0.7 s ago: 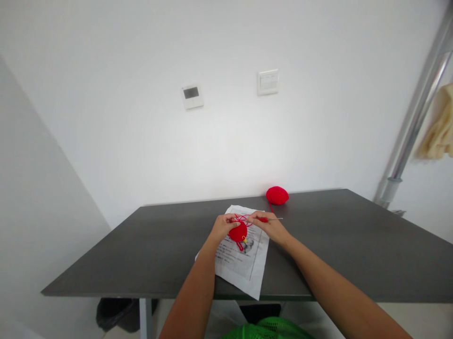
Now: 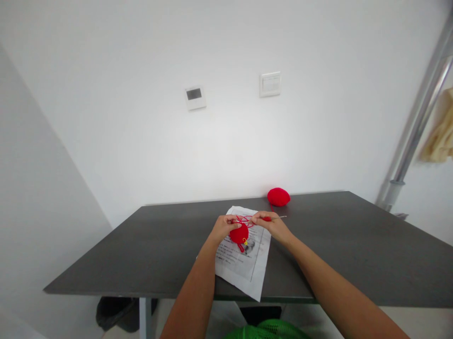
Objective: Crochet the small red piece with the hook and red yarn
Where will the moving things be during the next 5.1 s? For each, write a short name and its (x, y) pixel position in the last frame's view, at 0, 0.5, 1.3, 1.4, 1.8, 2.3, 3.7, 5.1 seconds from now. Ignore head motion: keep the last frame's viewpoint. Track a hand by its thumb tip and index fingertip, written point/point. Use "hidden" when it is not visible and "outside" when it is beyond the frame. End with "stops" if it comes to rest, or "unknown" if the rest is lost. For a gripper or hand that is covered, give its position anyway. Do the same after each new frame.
crochet hook with red grip: (267, 218) (265, 219) (263, 224) (264, 222) (261, 228) stops

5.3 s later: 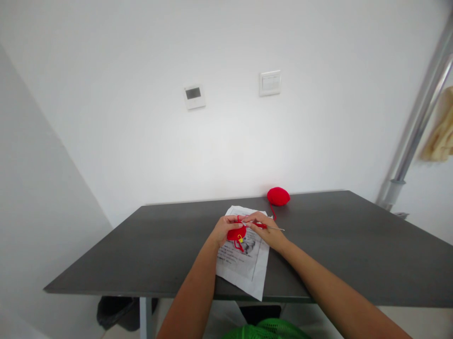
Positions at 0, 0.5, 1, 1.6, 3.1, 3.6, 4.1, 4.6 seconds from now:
small red crocheted piece with yellow stitch marker: (236, 233) (232, 232) (228, 235) (226, 237) (238, 235) (238, 230) stops
left hand: (244, 226)/(246, 218) (240, 227)/(243, 219) (237, 232)/(240, 227) (235, 234)/(239, 231) (244, 228)/(246, 221) (242, 223)/(244, 215) stops

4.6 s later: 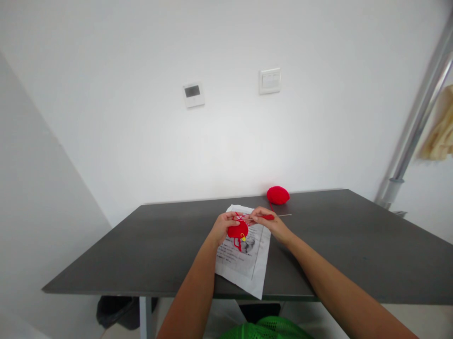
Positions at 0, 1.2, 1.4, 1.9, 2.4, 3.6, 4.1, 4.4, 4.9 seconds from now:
crochet hook with red grip: (268, 218) (262, 223) (262, 223) (260, 224) (257, 229) (262, 219) stops
left hand: (241, 224)/(243, 215) (241, 224)/(242, 214) (240, 224)/(241, 214) (242, 220)/(239, 206) (242, 219)/(241, 208) (240, 221)/(239, 212) stops
right hand: (253, 217)/(252, 218) (250, 222)/(247, 226) (250, 222)/(246, 226) (249, 223)/(245, 220) (248, 227)/(241, 223) (249, 218)/(248, 221) stops

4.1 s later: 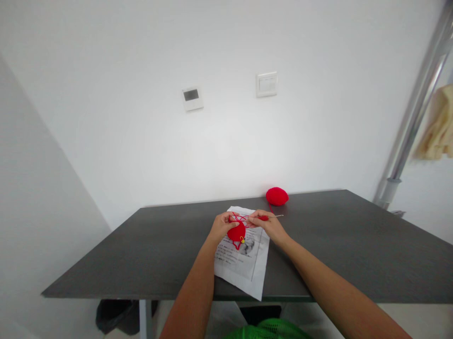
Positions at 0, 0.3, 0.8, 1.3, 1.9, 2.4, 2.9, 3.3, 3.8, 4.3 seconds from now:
crochet hook with red grip: (263, 218) (263, 218) (262, 220) (266, 215) (264, 218) (259, 223) (255, 228) (249, 230) (256, 230) (257, 229)
left hand: (239, 224)/(238, 216) (239, 223)/(238, 216) (238, 223)/(237, 216) (240, 225)/(239, 218) (241, 226)/(244, 216) (243, 230)/(244, 212) (243, 221)/(238, 205) (242, 218)/(239, 208) (241, 227)/(243, 214) (242, 228)/(245, 216)
right hand: (248, 218)/(250, 221) (248, 219)/(249, 221) (249, 220)/(248, 222) (252, 216)/(253, 218) (249, 218)/(248, 220) (246, 224)/(243, 224) (247, 226)/(240, 221) (244, 228)/(236, 220) (247, 226)/(240, 224) (246, 227)/(241, 226)

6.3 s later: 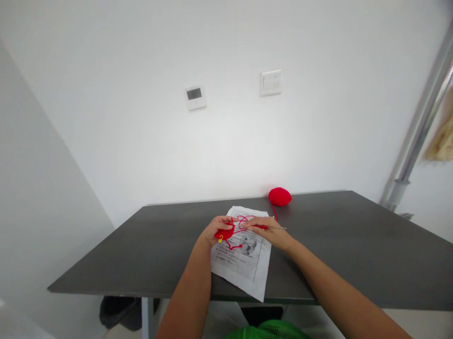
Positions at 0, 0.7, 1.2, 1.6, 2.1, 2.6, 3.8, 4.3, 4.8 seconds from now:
small red crocheted piece with yellow stitch marker: (224, 234) (231, 233) (235, 231) (239, 233) (238, 228) (238, 229) (238, 230) (237, 230) (241, 231)
crochet hook with red grip: (262, 227) (268, 217) (265, 219) (261, 225) (264, 221) (268, 220) (262, 225) (259, 228) (259, 228)
left hand: (232, 228)/(237, 220) (237, 229)/(239, 223) (241, 226)/(244, 216) (245, 228)/(246, 216) (241, 223)/(242, 214) (241, 223)/(243, 215) (241, 224)/(242, 215) (241, 224)/(242, 217) (243, 221)/(241, 210)
right hand: (249, 228)/(243, 228) (254, 218)/(251, 221) (252, 217)/(248, 217) (248, 224)/(243, 221) (250, 220)/(247, 220) (253, 220)/(250, 221) (250, 223)/(247, 227) (248, 225)/(244, 228) (249, 226)/(244, 223)

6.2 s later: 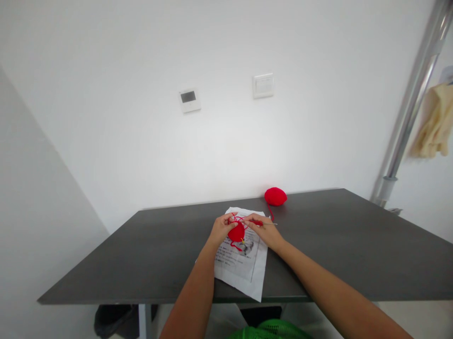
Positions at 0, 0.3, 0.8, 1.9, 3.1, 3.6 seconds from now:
crochet hook with red grip: (258, 222) (259, 221) (262, 217) (263, 216) (252, 230) (257, 227)
left hand: (238, 224)/(238, 214) (237, 224)/(237, 217) (238, 225)/(238, 217) (239, 226)/(242, 218) (243, 223)/(246, 219) (244, 228)/(247, 220)

